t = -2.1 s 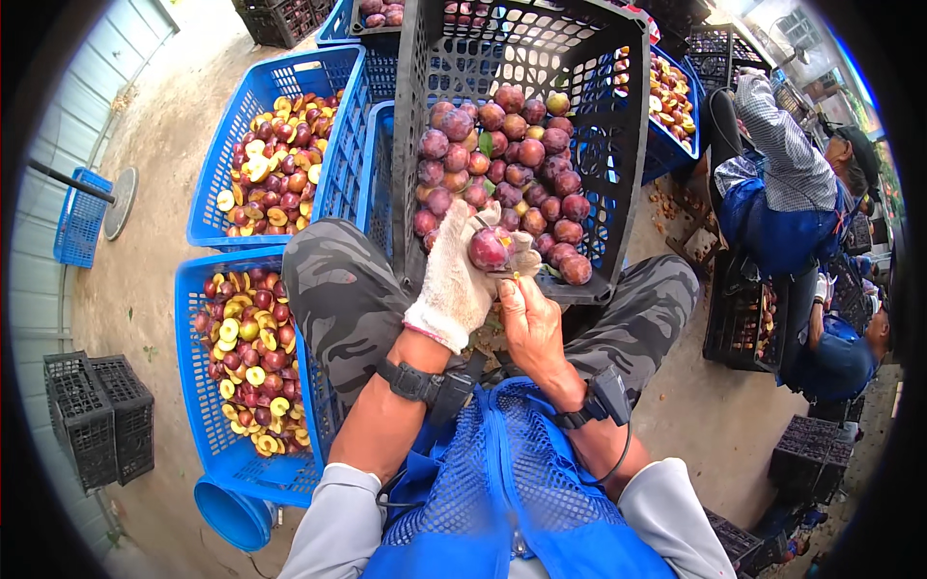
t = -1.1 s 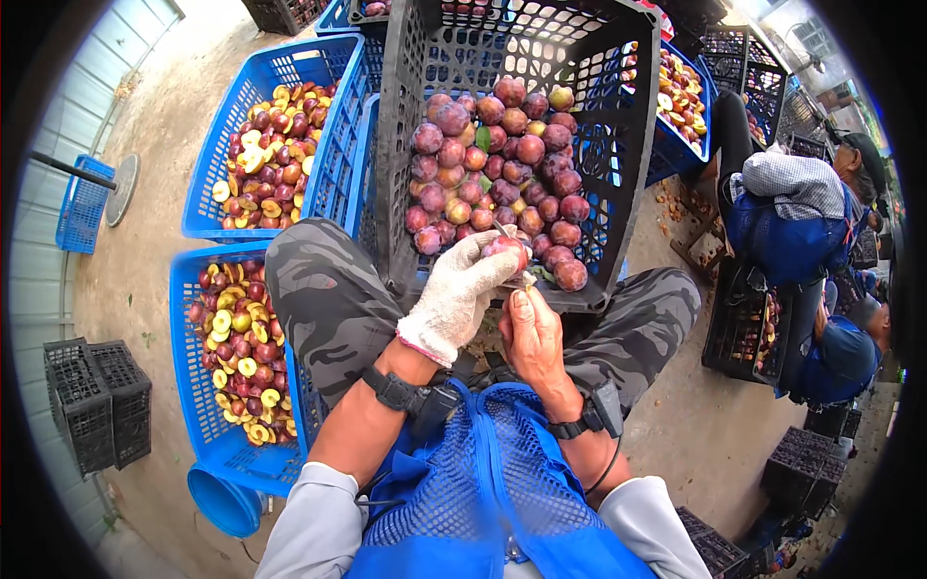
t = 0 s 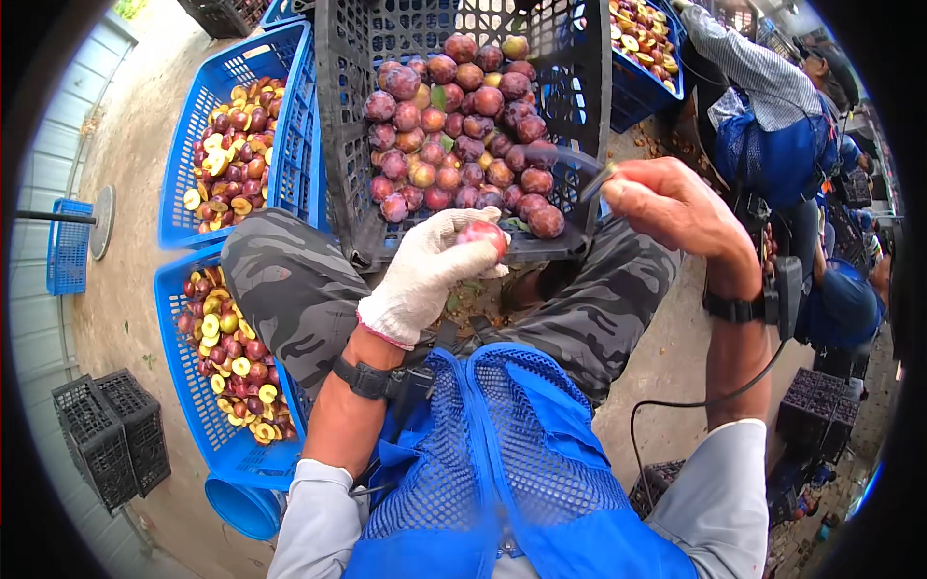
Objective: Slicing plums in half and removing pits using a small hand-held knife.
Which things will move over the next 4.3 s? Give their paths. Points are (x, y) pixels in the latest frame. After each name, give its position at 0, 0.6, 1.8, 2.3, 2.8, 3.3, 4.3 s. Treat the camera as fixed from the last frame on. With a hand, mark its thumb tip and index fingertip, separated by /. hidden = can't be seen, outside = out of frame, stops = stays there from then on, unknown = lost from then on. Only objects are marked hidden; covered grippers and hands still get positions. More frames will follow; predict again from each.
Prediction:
small curved knife with red handle: (594, 174) (510, 160) (541, 138) (320, 32) (477, 113) (445, 167) (455, 204)
red-purple plum: (481, 240) (482, 192) (450, 210) hidden hidden hidden hidden
red-purple plum: hidden hidden hidden hidden hidden (429, 195) (444, 225)
left hand: (490, 239)/(495, 216) (465, 186)/(475, 179) (428, 176)/(481, 195) (190, 166)/(240, 139) (284, 225)/(318, 201) (389, 174)/(440, 167) (422, 191)/(454, 206)
right hand: (605, 199)/(609, 215) (485, 188)/(482, 186) (521, 150)/(513, 170) (284, 84)/(310, 111) (455, 138)/(471, 141) (428, 212)/(439, 169) (464, 223)/(468, 207)

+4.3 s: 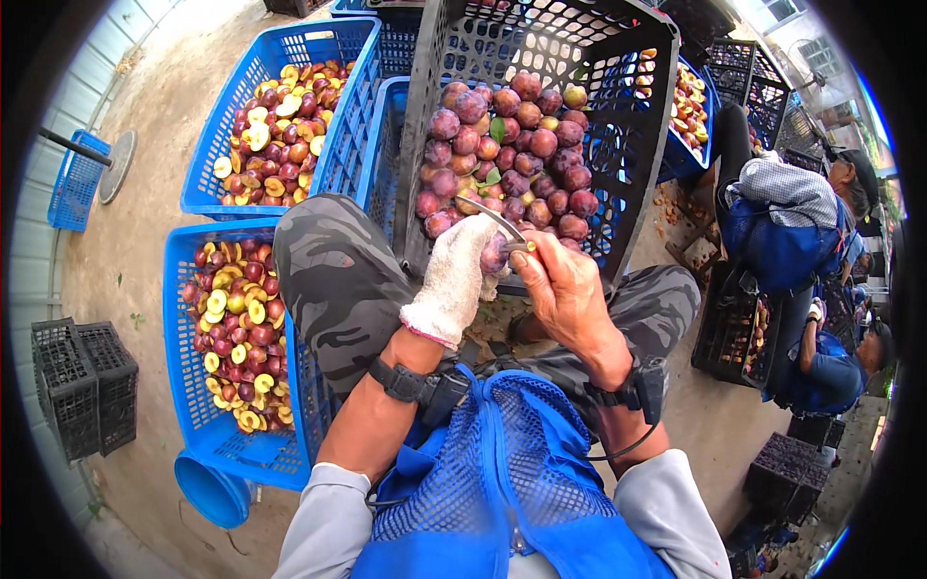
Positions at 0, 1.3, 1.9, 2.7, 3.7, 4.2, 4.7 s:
small curved knife with red handle: (516, 236) (506, 258) (501, 247) (501, 264) (545, 294) (523, 273) (525, 337)
red-purple plum: (492, 252) (494, 265) (490, 255) (477, 245) (504, 279) (511, 247) (504, 335)
left hand: (478, 216)/(505, 236) (492, 225)/(501, 246) (479, 220)/(508, 240) (438, 203)/(493, 228) (517, 292)/(527, 273) (514, 246)/(523, 231) (505, 367)/(497, 338)
right hand: (521, 255)/(525, 241) (503, 277)/(518, 273) (503, 270)/(514, 274) (499, 287)/(506, 290) (556, 304)/(572, 333) (526, 283)/(512, 318) (532, 349)/(539, 354)

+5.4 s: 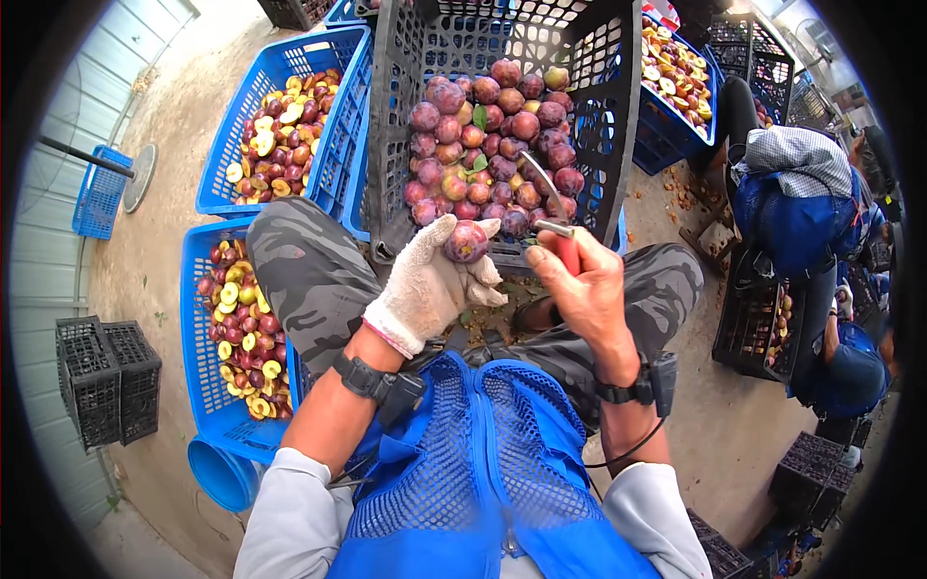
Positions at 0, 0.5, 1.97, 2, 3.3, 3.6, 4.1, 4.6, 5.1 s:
small curved knife with red handle: (558, 221) (510, 187) (468, 83) (468, 87) (464, 213) (468, 218) (473, 206) (477, 240) (479, 251)
red-purple plum: (465, 242) (477, 213) hidden hidden hidden hidden hidden hidden hidden
large dusty purple plum: (448, 97) (448, 97) (446, 102) (450, 102) (460, 224) (461, 222) (457, 229) (456, 220) (466, 222)
left hand: (444, 218)/(499, 225) (468, 194)/(477, 193) (191, 270)/(195, 256) (201, 271)/(207, 254) (439, 202)/(460, 198) (449, 208)/(465, 205) (433, 198)/(465, 209) (421, 182)/(464, 197) (434, 185)/(469, 200)
right hand: (532, 252)/(548, 248) (482, 212)/(477, 212) (443, 89)/(480, 95) (436, 94)/(477, 96) (466, 237)/(481, 241) (463, 242)/(473, 248) (485, 232)/(501, 230) (481, 263)/(484, 271) (471, 267)/(470, 268)

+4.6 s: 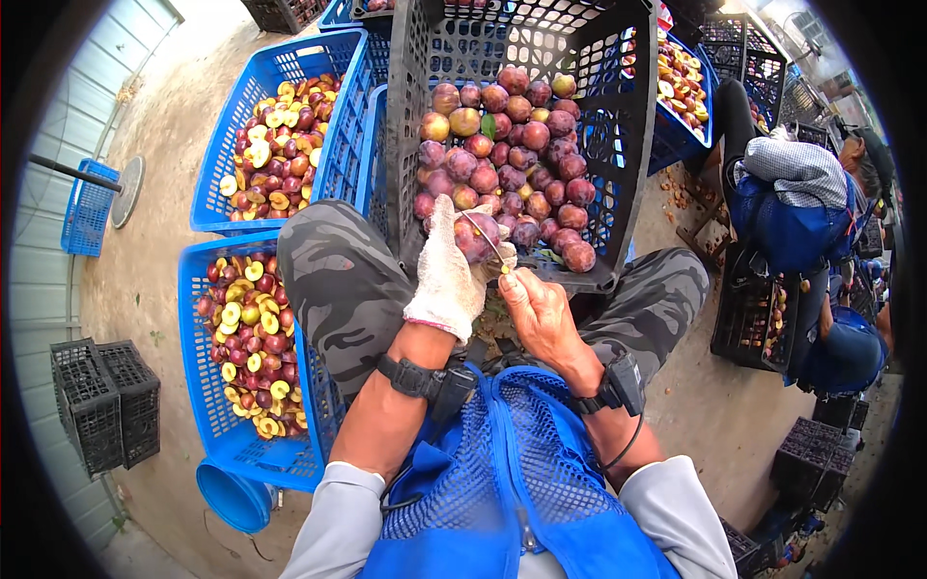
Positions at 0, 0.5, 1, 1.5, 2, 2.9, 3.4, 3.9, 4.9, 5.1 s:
small curved knife with red handle: (498, 258) (499, 267) (503, 251) (531, 254) (517, 256) (563, 287) (547, 200) (518, 181) (569, 169) (489, 8)
large dusty purple plum: (475, 236) (484, 238) (485, 224) (493, 243) (488, 235) (507, 285) (506, 235) (483, 227) (463, 235) (263, 239)
left hand: (438, 198)/(481, 212) (452, 201)/(486, 214) (455, 200)/(491, 201) (497, 235)/(499, 217) (483, 230)/(495, 211) (520, 308)/(515, 258) (465, 208)/(516, 219) (460, 212)/(474, 203) (431, 198)/(489, 214) (231, 222)/(281, 193)
right hand: (505, 281)/(506, 287) (492, 284)/(489, 284) (504, 260)/(496, 292) (537, 264)/(546, 297) (516, 270)/(518, 300) (567, 288)/(577, 303) (510, 247)/(538, 240) (477, 216)/(485, 225) (543, 182)/(530, 195) (458, 58)/(460, 71)

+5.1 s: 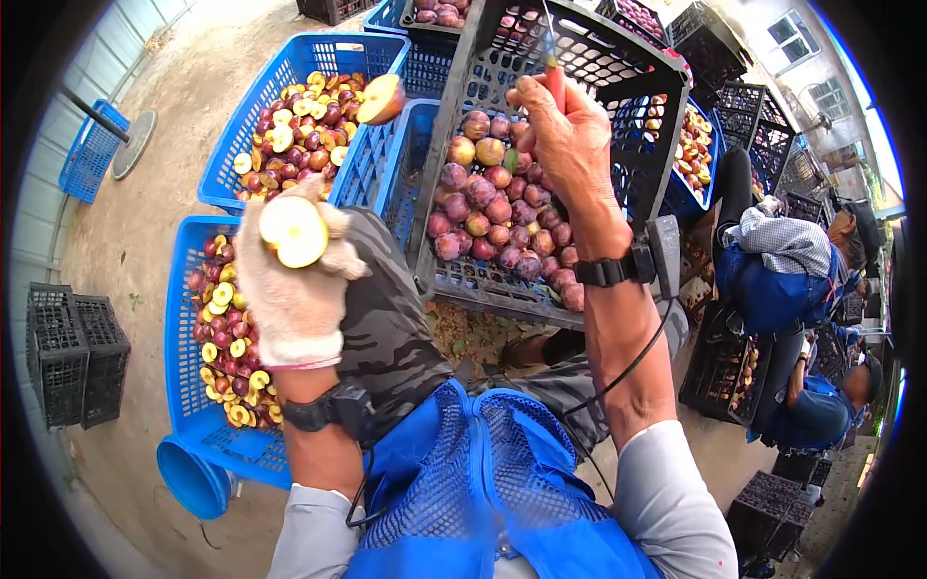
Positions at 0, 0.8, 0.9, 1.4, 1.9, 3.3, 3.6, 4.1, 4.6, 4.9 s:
small curved knife with red handle: (552, 58) (544, 242) (560, 249) (506, 274) (501, 271) (498, 292) (510, 284) (536, 321) (523, 307) (517, 321)
dusty purple plum: (479, 193) (487, 256) (480, 259) (493, 277) (492, 278) (487, 273) (506, 256) (509, 310) (499, 282) (491, 317)
left hand: (264, 207)/(320, 190) (457, 225)/(498, 230) (460, 226)/(496, 238) (473, 238)/(508, 250) (476, 241)/(507, 247) (457, 226)/(498, 247) (480, 238)/(510, 241) (516, 319)/(522, 282) (510, 291)/(515, 261) (503, 341)/(507, 297)
right hand: (514, 99)/(510, 110) (515, 269)/(530, 256) (534, 271)/(546, 281) (505, 297)/(501, 299) (498, 297)/(491, 320) (495, 315)/(495, 314) (515, 292)/(499, 320) (542, 322)/(556, 353) (530, 318)/(523, 344) (524, 329)/(537, 343)

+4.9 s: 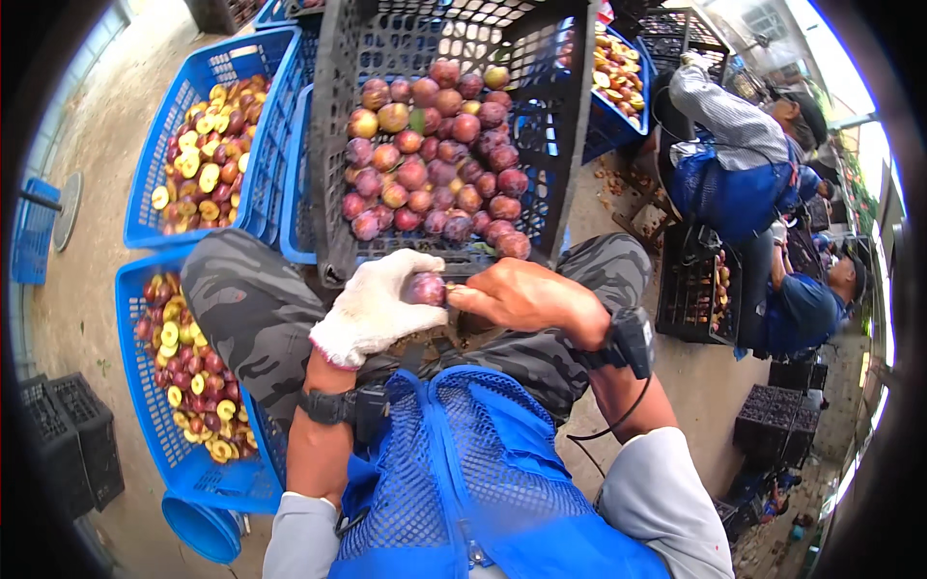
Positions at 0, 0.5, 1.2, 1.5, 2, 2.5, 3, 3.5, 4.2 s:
small curved knife with red handle: (449, 288) (426, 240) (438, 196) (467, 181) (351, 20) (382, 166) (498, 172) (438, 221) (440, 234)
dusty purple plum: (426, 289) (422, 249) (423, 230) (433, 239) (333, 243) hidden hidden hidden hidden
dark purple plum: (366, 182) (366, 182) (366, 182) (366, 182) (366, 182) (375, 183) (389, 222) (400, 236) (406, 244)
left hand: (438, 313)/(434, 264) (394, 226)/(439, 230) (397, 224)/(414, 234) (403, 221)/(420, 233) (293, 223)/(348, 214) (180, 286)/(184, 257) (373, 195)/(415, 199) (379, 205)/(421, 214) (390, 205)/(419, 220)
right hand: (457, 295)/(480, 307) (422, 274)/(447, 233) (420, 235)/(430, 237) (437, 209)/(437, 222) (350, 63)/(346, 89) (370, 191)/(394, 182) (465, 200)/(465, 211) (441, 238)/(448, 252) (438, 254)/(443, 272)

